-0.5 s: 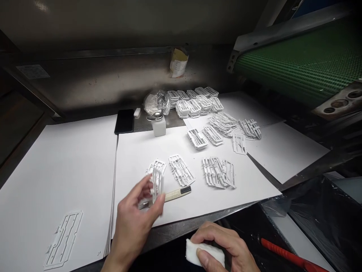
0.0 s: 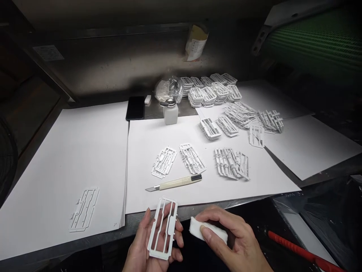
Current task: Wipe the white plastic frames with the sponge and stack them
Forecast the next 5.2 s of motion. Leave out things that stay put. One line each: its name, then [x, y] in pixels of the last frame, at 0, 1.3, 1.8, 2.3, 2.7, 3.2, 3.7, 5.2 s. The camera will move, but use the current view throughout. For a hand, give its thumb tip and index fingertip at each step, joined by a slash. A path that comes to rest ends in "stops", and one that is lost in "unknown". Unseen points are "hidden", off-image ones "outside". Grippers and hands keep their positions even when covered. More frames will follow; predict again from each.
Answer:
white sponge: [208, 230] [186, 223] [178, 235] [192, 204] [200, 217] [194, 216] [188, 221] hidden
white plastic frame: [162, 228] [176, 241] [176, 236] [173, 241] [171, 234] [173, 238] [172, 240] [148, 227]
left hand: [154, 207]/[176, 204] [172, 220]/[186, 229] [171, 223]/[178, 224] [167, 212]/[185, 215] [164, 211]/[180, 209] [166, 213]/[181, 211] [173, 217]/[177, 209] [134, 204]/[144, 195]
right hand: [202, 227]/[196, 225] [186, 227]/[176, 215] [182, 230]/[171, 221] [188, 200]/[184, 195] [195, 214]/[190, 207] [190, 209]/[186, 208] [186, 218]/[180, 216] unknown

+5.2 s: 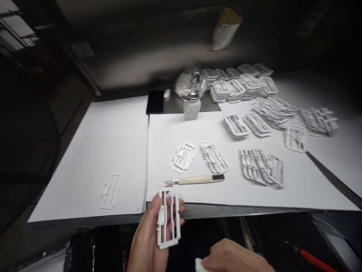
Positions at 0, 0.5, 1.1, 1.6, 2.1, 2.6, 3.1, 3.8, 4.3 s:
white sponge: hidden hidden [239, 221] [203, 210] [228, 233] outside [232, 266] [218, 250] [212, 235]
white plastic frame: [169, 218] [122, 184] [110, 195] stops
white plastic frame: [184, 156] [184, 156] [184, 167] [185, 233] [185, 227] [182, 220] [177, 227] [177, 229] [182, 231]
left hand: [155, 195]/[163, 187] [140, 173]/[130, 164] [189, 163]/[187, 167] [176, 206]/[199, 222] [174, 205]/[191, 202] [173, 204]/[187, 199] [173, 204]/[182, 224] [173, 206]/[183, 228] [177, 205]/[182, 230]

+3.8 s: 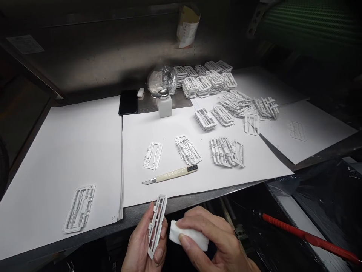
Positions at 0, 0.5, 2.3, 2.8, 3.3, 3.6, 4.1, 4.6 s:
white sponge: [189, 236] [185, 224] [181, 263] [194, 240] [205, 223] [210, 214] [201, 218] [185, 261]
white plastic frame: [157, 226] [161, 227] [164, 226] [80, 204] [80, 210] stops
white plastic frame: [153, 156] [153, 156] [153, 156] [153, 156] [158, 159] [165, 224] [176, 234] [176, 231]
left hand: [153, 204]/[161, 224] [155, 202]/[162, 225] [168, 207]/[158, 191] [95, 191]/[79, 188] [163, 159]/[157, 161] [163, 206]/[168, 192] [166, 211]/[174, 203] [165, 211]/[172, 203]
right hand: [188, 236]/[178, 226] [183, 228]/[173, 220] [187, 260]/[178, 254] unknown

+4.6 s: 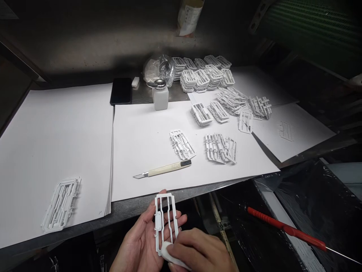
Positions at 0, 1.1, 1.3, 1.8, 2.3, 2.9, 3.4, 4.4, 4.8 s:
white sponge: [174, 255] [179, 258] [174, 265] [188, 214] [182, 202] [176, 239] [194, 219] hidden hidden
white plastic frame: [166, 224] [163, 224] [161, 225] [166, 233] [169, 237] [164, 228] [160, 227] [93, 196] [85, 197]
left hand: [156, 205]/[163, 197] [153, 211]/[157, 191] [153, 212]/[153, 190] [162, 219]/[159, 192] [158, 218]/[169, 204] [157, 210]/[168, 202] [176, 224]/[158, 210] [80, 184]/[75, 181] unknown
right hand: [181, 257]/[172, 250] [178, 259]/[170, 254] [178, 261]/[168, 261] [189, 218]/[179, 209] [181, 204]/[172, 200] [174, 239]/[162, 233] [190, 218]/[182, 211] unknown

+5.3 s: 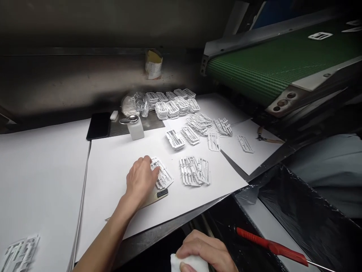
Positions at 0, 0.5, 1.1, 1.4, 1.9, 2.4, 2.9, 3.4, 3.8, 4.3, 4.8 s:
white sponge: hidden [201, 249] outside outside outside [129, 266] [162, 246] outside outside [131, 255] outside
white plastic frame: [161, 173] [136, 217] outside outside outside outside outside outside outside outside outside
left hand: [159, 164]/[156, 164] [143, 187]/[138, 184] [129, 260]/[142, 252] [125, 257]/[138, 245] [112, 251]/[141, 249] [120, 252]/[140, 269] [123, 251]/[149, 263] [128, 253]/[137, 266] [128, 253]/[130, 262] [128, 249]/[135, 260] [123, 248]/[134, 255]

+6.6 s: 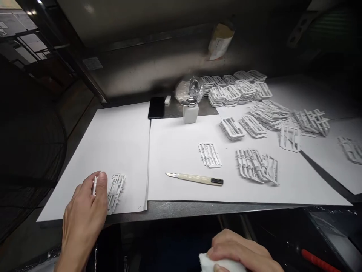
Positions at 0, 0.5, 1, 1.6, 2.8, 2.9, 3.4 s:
white sponge: hidden hidden hidden [259, 238] [221, 241] [214, 243] [215, 239]
white plastic frame: [96, 186] [113, 193] stops
white plastic frame: [210, 155] [210, 155] [208, 156] [200, 198] [179, 230] stops
left hand: [108, 172]/[101, 172] [198, 154]/[187, 153] [213, 151]/[201, 148] [211, 178]/[204, 181] [187, 206]/[186, 207] [186, 207]/[186, 207] [185, 208]/[184, 203]

